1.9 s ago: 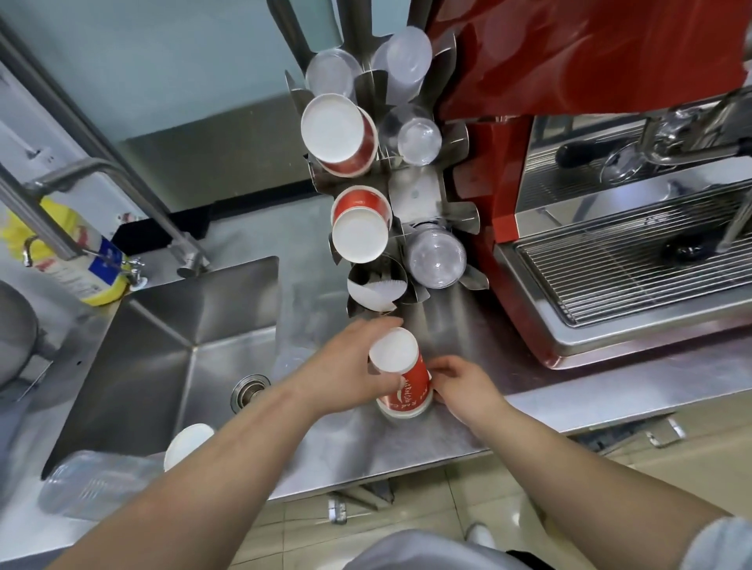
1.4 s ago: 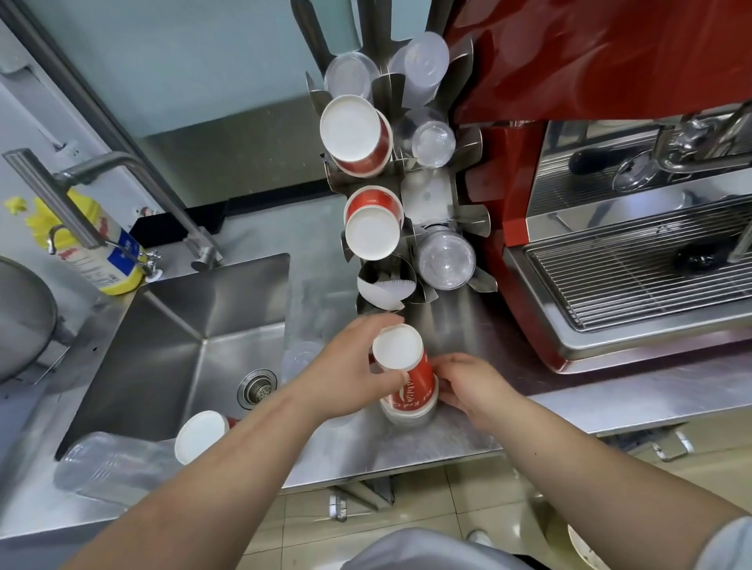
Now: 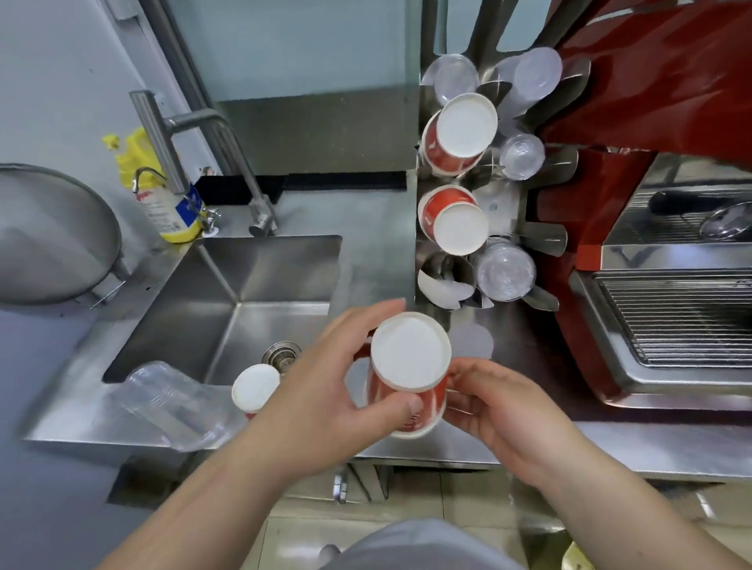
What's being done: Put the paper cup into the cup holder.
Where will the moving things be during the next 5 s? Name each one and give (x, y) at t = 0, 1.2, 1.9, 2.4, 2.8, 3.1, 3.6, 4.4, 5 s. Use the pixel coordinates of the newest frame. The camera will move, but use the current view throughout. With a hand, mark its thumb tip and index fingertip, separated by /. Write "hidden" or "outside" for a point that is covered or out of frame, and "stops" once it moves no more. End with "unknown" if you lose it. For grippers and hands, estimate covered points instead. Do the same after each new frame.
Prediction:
red paper cup: (409, 374) (365, 410) (364, 399) (364, 397) (362, 406) stops
frosted plastic cup: (360, 335) (360, 335) (360, 335) (360, 335) (360, 335) (360, 335) (360, 331) (328, 281) (381, 276)
left hand: (418, 407)/(415, 304) (365, 428)/(353, 374) (363, 412)/(348, 359) (353, 402)/(343, 346) (348, 349)/(357, 317) (350, 320)/(351, 279) (357, 346)/(365, 297) (319, 292)/(326, 232) (372, 296)/(385, 224)
right hand: (450, 385)/(433, 372) (362, 439)/(360, 392) (363, 432)/(364, 392) (387, 419)/(392, 415) (380, 351)/(398, 346) (368, 320)/(373, 298) (363, 353)/(370, 318) (346, 314)/(348, 259) (398, 321)/(405, 259)

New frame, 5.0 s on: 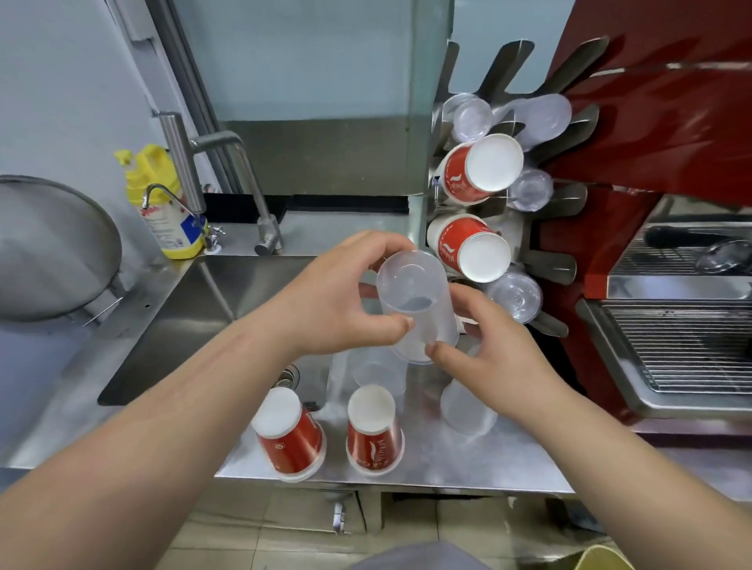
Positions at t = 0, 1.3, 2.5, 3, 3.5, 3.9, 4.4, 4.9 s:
frosted plastic cup: (417, 303) (518, 382) stops
frosted plastic cup: (378, 370) (378, 370) (378, 370) (419, 356) (372, 330) (351, 276) (481, 289) (610, 324)
left hand: (413, 323)/(426, 254) (517, 388)/(514, 339) (414, 356)/(400, 355) (418, 354)/(412, 364) (371, 330)/(365, 339) (352, 307)/(345, 278) (463, 345)/(459, 271) (578, 372)/(608, 293)
right hand: (427, 347)/(432, 287) (519, 402)/(518, 350) (437, 373)/(446, 365) (423, 359)/(430, 360) (376, 340)/(375, 338) (358, 327)/(366, 274) (483, 360)/(507, 271) (594, 389)/(624, 307)

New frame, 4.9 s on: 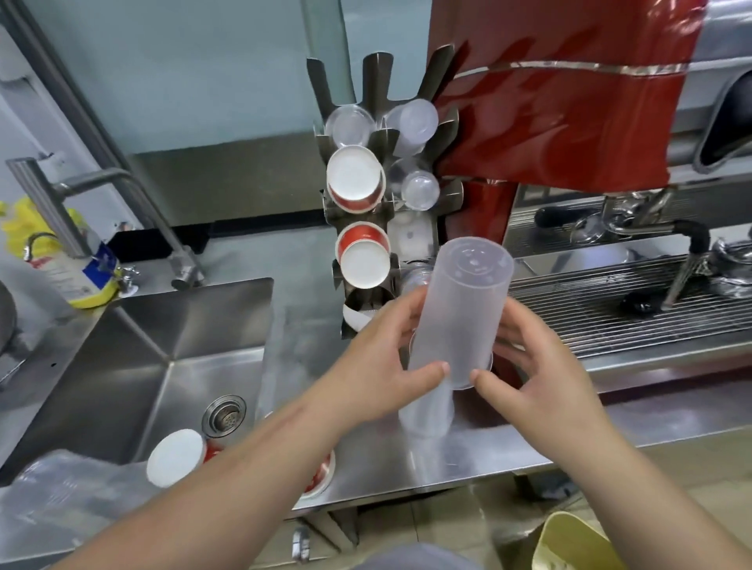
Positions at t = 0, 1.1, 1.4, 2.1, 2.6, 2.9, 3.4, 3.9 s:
red paper cup: (317, 472) (317, 472) (317, 472) (317, 472) (317, 472) (317, 472) (309, 454) (286, 412)
frosted plastic cup: (461, 313) (430, 391) (425, 400) (412, 409) (404, 410) stops
left hand: (446, 363)/(454, 284) (427, 425)/(410, 381) (422, 434)/(405, 387) (407, 440)/(393, 394) (351, 365)/(351, 329) (289, 433)/(293, 370) (296, 476)/(307, 411) (274, 438)/(283, 369)
right hand: (471, 374)/(480, 294) (449, 425)/(440, 379) (449, 432)/(437, 391) (437, 430)/(422, 393) (379, 360)/(353, 339) (317, 444)/(310, 407) (297, 503)/(300, 441) (274, 455)/(280, 393)

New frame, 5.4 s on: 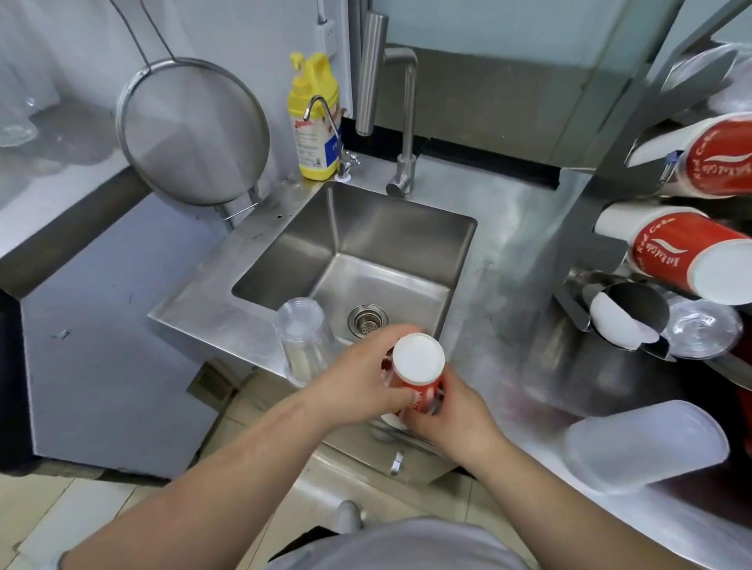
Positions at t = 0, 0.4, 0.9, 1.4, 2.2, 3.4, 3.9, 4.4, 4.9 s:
red paper cup: (416, 371) (422, 369) (415, 379) (471, 354) outside (733, 281) (703, 270) (686, 267) (693, 269)
red paper cup: (409, 405) (413, 406) (407, 411) (446, 370) outside hidden hidden hidden hidden
left hand: (415, 396)/(422, 333) (412, 398)/(409, 321) (412, 429)/(409, 374) (458, 397)/(456, 334) outside (690, 296)/(724, 220) (670, 285)/(687, 212) (661, 279)/(669, 214) (651, 279)/(664, 210)
right hand: (400, 411)/(413, 364) (411, 405)/(420, 346) (407, 392)/(409, 319) (468, 378)/(471, 302) outside (738, 313)/outside (696, 300)/outside (680, 291)/(739, 225) (700, 304)/(736, 230)

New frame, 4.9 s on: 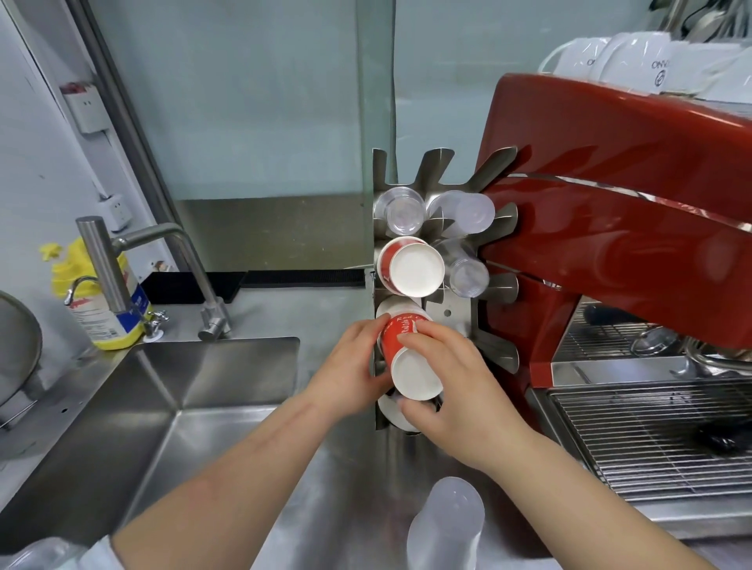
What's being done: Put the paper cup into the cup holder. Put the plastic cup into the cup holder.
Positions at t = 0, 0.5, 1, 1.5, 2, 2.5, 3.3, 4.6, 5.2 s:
frosted plastic cup: (447, 525) (447, 525) (447, 525) (440, 538) (444, 552) (466, 538) (587, 319) (506, 145) (487, 165)
left hand: (397, 370)/(387, 312) (372, 377)/(378, 367) (394, 538)/(404, 504) outside/(430, 508) outside/(426, 505) (425, 552)/(427, 466) (496, 390)/(496, 276) (476, 198)/(494, 124) (471, 207)/(482, 147)
right hand: (402, 397)/(397, 334) (413, 375)/(402, 339) (443, 503)/(434, 450) (438, 562)/(430, 477) outside/(435, 503) outside/(480, 499) (594, 348)/(682, 194) (497, 170)/(537, 79) (480, 187)/(511, 117)

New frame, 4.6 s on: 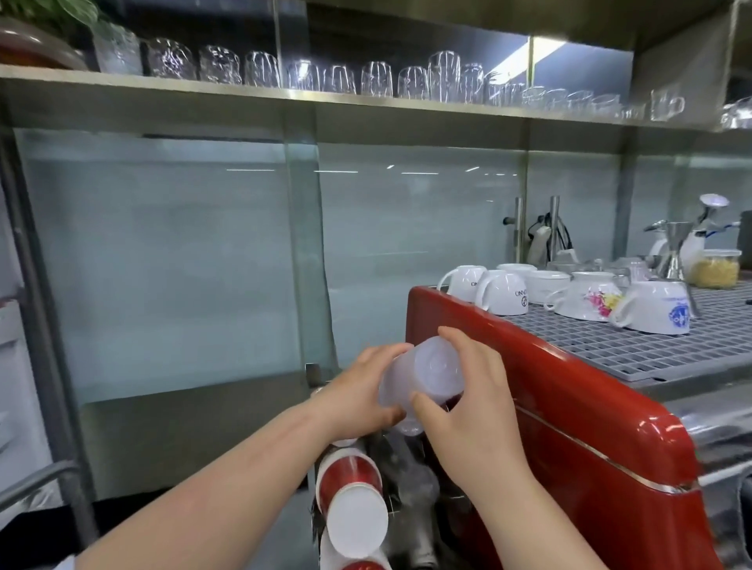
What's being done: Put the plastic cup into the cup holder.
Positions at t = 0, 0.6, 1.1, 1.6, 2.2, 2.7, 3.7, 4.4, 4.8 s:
frosted plastic cup: (423, 375) (411, 380) (404, 396) (402, 402) (401, 405) (398, 416) (325, 561) hidden hidden
left hand: (408, 411)/(411, 343) (405, 414)/(405, 354) (398, 415)/(404, 367) (398, 418)/(407, 376) (395, 419)/(406, 380) (372, 431)/(375, 419) outside unknown
right hand: (420, 399)/(435, 329) (409, 401)/(423, 340) (406, 417)/(418, 363) (409, 421)/(414, 375) (409, 425)/(415, 376) (423, 424)/(421, 397) outside unknown

